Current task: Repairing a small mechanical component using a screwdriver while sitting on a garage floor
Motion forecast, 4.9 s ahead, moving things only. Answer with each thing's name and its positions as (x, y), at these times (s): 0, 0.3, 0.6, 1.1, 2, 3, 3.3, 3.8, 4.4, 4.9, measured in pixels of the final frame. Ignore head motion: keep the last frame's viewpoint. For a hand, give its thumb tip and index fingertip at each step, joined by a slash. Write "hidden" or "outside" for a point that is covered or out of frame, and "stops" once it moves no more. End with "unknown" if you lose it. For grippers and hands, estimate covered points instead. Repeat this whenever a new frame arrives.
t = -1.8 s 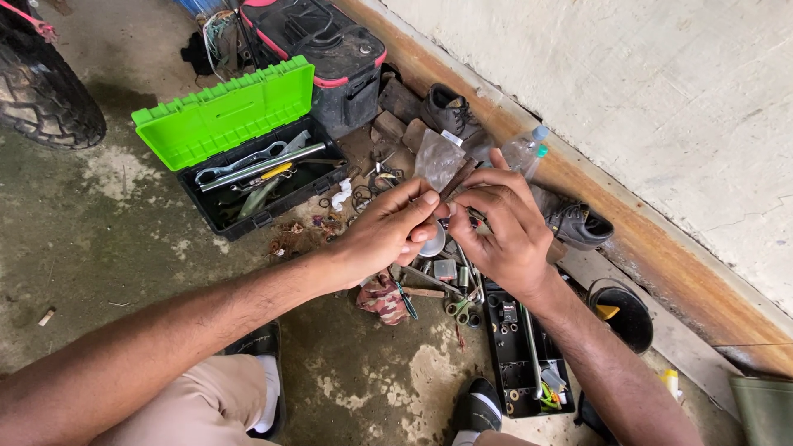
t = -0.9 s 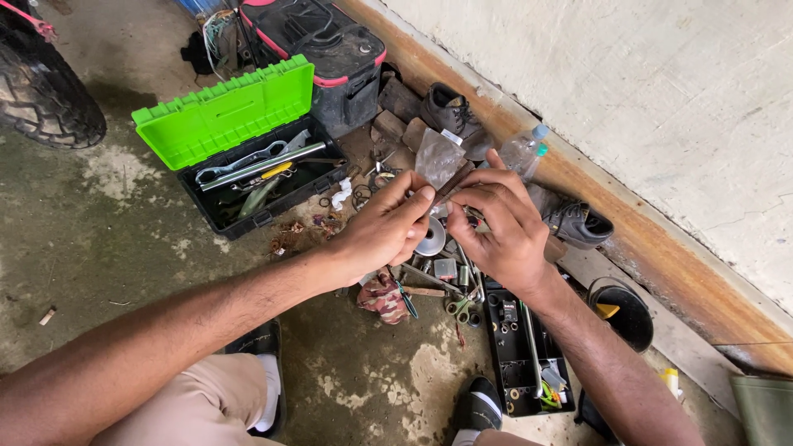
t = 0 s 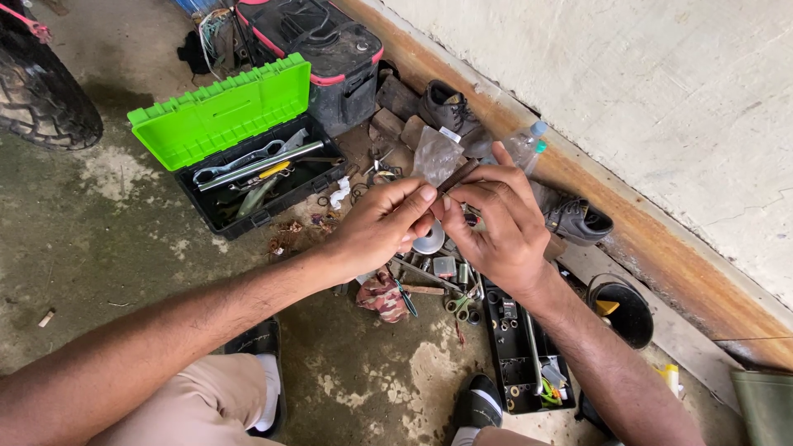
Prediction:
left hand: (429, 192)/(444, 214) (424, 189)/(442, 209) (427, 192)/(433, 192) (425, 192)/(436, 203) (431, 195)/(437, 204) (426, 194)/(429, 197) (421, 187)/(436, 205) (422, 192)/(429, 197) (426, 191)/(436, 201) (418, 185)/(433, 208)

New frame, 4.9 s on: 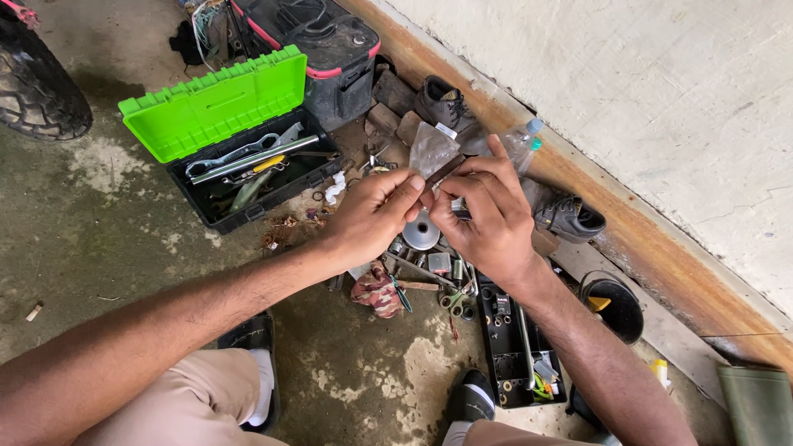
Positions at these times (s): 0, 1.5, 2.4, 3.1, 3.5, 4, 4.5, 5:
slim dark brown metal tool: (441, 172) (434, 173) (429, 173) (430, 173) (428, 174) (421, 178) (440, 169) (430, 169)
left hand: (417, 179)/(432, 202) (423, 183)/(431, 197) (415, 184)/(419, 183) (418, 184)/(422, 190) (418, 183)/(428, 184) (415, 188)/(414, 176) (426, 182)/(425, 182) (424, 181)/(418, 175)

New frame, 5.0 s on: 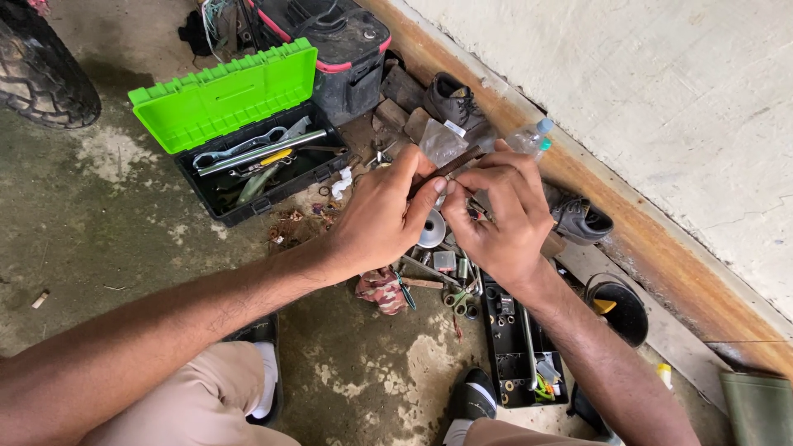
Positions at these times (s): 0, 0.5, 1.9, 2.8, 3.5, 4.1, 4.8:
slim dark brown metal tool: (446, 168) (441, 165) (444, 140) (495, 116) (511, 190) (521, 209) (525, 194)
small silver metal component: (444, 190) (440, 187) (435, 164) hidden hidden hidden hidden
left hand: (440, 180)/(433, 174) (436, 175)/(428, 174) (427, 156)/(431, 169) (485, 131)/(477, 124) (500, 201)/(500, 204) (507, 217)/(504, 217) (517, 202)/(515, 200)
right hand: (457, 173)/(457, 182) (452, 171)/(450, 173) (450, 148)/(448, 155) (495, 123)/(497, 129) (510, 198)/(512, 196) (520, 217)/(522, 216) (524, 204)/(523, 202)

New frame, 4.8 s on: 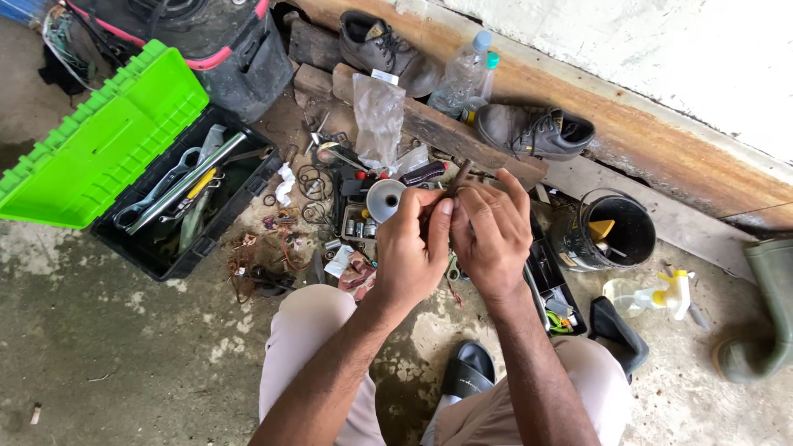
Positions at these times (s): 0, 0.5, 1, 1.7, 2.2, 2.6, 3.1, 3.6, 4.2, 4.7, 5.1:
slim dark brown metal tool: (454, 186) (436, 181) (424, 188) (431, 183) (430, 184) (428, 184) (429, 185) (423, 187) (426, 187) (431, 185) (424, 190)
left hand: (447, 201)/(445, 196) (421, 194)/(430, 190) (420, 199)/(421, 189) (423, 198)/(422, 193) (413, 197)/(421, 197) (418, 200)/(424, 201) (416, 202)/(426, 205) (422, 202)/(417, 198) (419, 203)/(420, 199) (419, 201)/(422, 197) (422, 201)/(417, 191)
right hand: (457, 196)/(456, 195) (442, 190)/(440, 189) (433, 193)/(431, 191) stops

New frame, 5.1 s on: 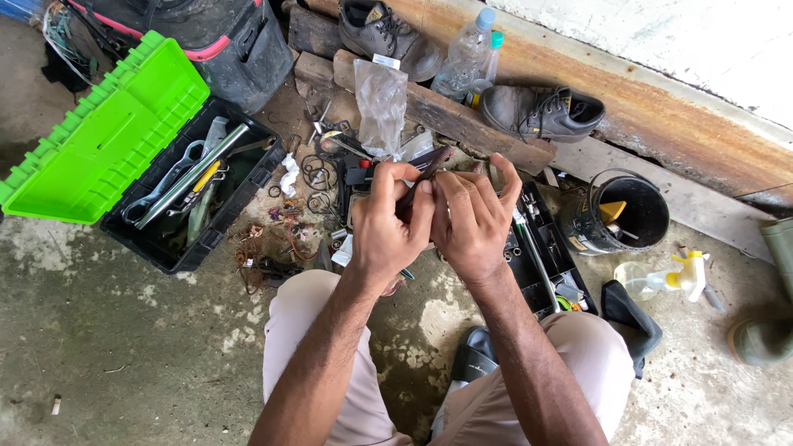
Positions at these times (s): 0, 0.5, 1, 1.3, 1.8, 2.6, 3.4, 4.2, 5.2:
left hand: (426, 184)/(421, 174) (423, 186)/(424, 181) (428, 185)/(425, 179) (427, 183)/(421, 176) (426, 182)/(419, 177) (423, 191)/(431, 188) (419, 180)/(423, 178) stops

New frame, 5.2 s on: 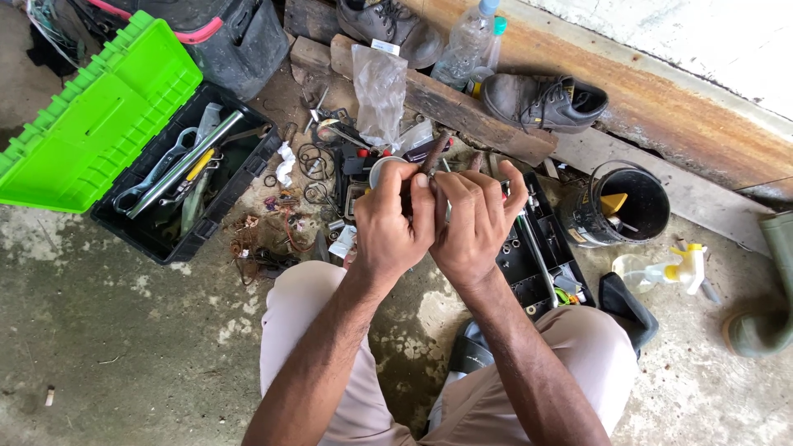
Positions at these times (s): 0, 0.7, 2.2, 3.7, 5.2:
slim dark brown metal tool: (431, 159) (435, 159) (437, 161) (452, 150) hidden
left hand: (419, 175)/(422, 172) (421, 178)/(428, 173) (420, 177)/(432, 177) (443, 170)/(443, 160) (437, 166)/(433, 157)
right hand: (444, 178)/(436, 176) (437, 183)/(439, 176) (439, 181)/(439, 177) (443, 171)/(452, 169) (450, 165)/(448, 150)

